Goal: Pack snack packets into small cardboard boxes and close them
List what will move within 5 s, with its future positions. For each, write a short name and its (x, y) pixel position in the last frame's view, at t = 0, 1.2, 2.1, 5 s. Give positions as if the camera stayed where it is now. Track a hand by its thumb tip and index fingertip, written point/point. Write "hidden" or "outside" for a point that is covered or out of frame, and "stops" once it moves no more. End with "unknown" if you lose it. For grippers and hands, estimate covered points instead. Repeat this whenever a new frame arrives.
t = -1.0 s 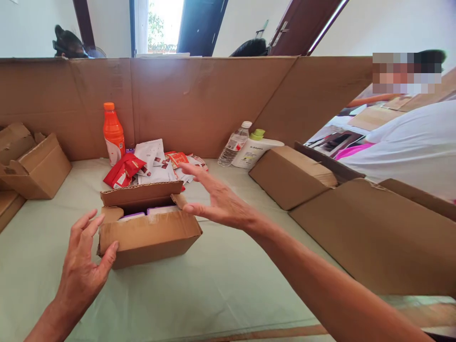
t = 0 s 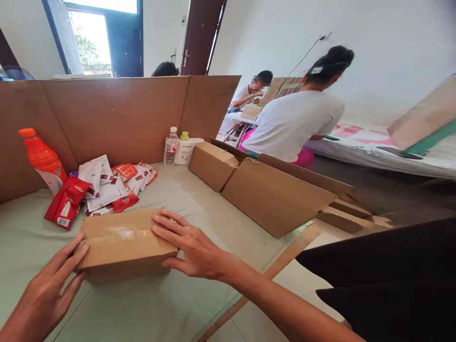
small cardboard box: (128, 245) (204, 173) (199, 177) (199, 177)
small cardboard box: outside outside outside (34, 300)
red snack packet: (68, 202) (68, 202) (68, 202) (178, 238)
left hand: (78, 270)/(90, 245) (193, 190)/(193, 177) outside unknown
right hand: (162, 265)/(150, 229) (200, 181)/(205, 179) (166, 235)/(167, 228) (189, 237)/(182, 236)

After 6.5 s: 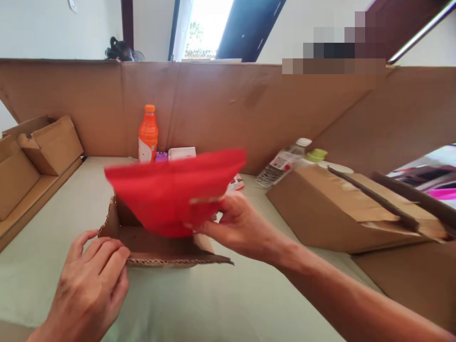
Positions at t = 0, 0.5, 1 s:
small cardboard box: (160, 242) (169, 249) (185, 239)
red snack packet: (177, 195) (168, 219) (165, 236)
right hand: (187, 218)/(194, 226) (199, 232)/(204, 242) (196, 240)/(194, 249)

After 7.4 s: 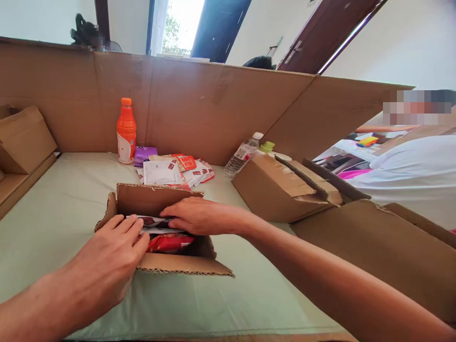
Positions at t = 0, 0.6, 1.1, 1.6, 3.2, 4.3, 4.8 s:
small cardboard box: (162, 233) (162, 228) (163, 224) (161, 226) (264, 252) (360, 252) (360, 252)
left hand: (127, 257)/(145, 243) (112, 248)/(100, 211) (114, 242)/(113, 217) (117, 237)/(116, 223) unknown
right hand: (171, 223)/(163, 220) (226, 256)/(233, 202) (206, 250)/(203, 215) (200, 256)/(193, 231) (304, 300)/(302, 249) unknown

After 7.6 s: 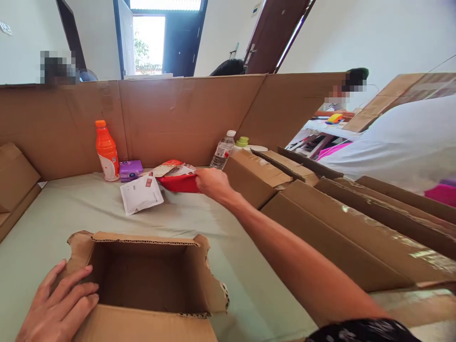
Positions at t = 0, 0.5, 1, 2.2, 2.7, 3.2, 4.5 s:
small cardboard box: hidden hidden hidden (158, 293) (164, 287) (168, 282) (158, 293)
red snack packet: (180, 183) (216, 228) (217, 231) (131, 297) (162, 292) stops
white sachet: (141, 194) (141, 194) (141, 194) (141, 194) (141, 194) (141, 209) (136, 275)
right hand: (195, 182)/(193, 183) (230, 228)/(241, 229) (205, 224)/(208, 221) (157, 303)/(147, 310) (153, 194)/(148, 198) (141, 209)/(136, 200) (158, 277)/(157, 281)

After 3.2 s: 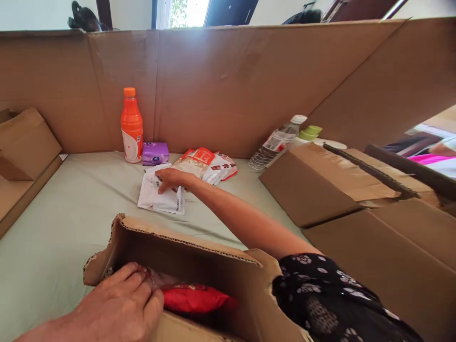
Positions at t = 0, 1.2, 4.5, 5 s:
small cardboard box: (192, 285) (184, 300) stops
white sachet: (161, 194) (159, 271) (177, 279) (177, 279)
white sachet: (155, 170) (155, 170) (163, 260) (182, 264)
left hand: (146, 322)/(161, 299) (132, 336)/(161, 317) (134, 341)/(166, 301) (114, 336)/(158, 297)
right hand: (161, 195)/(156, 184) (184, 280)/(180, 282) (206, 285)/(191, 280) (234, 283)/(198, 259)

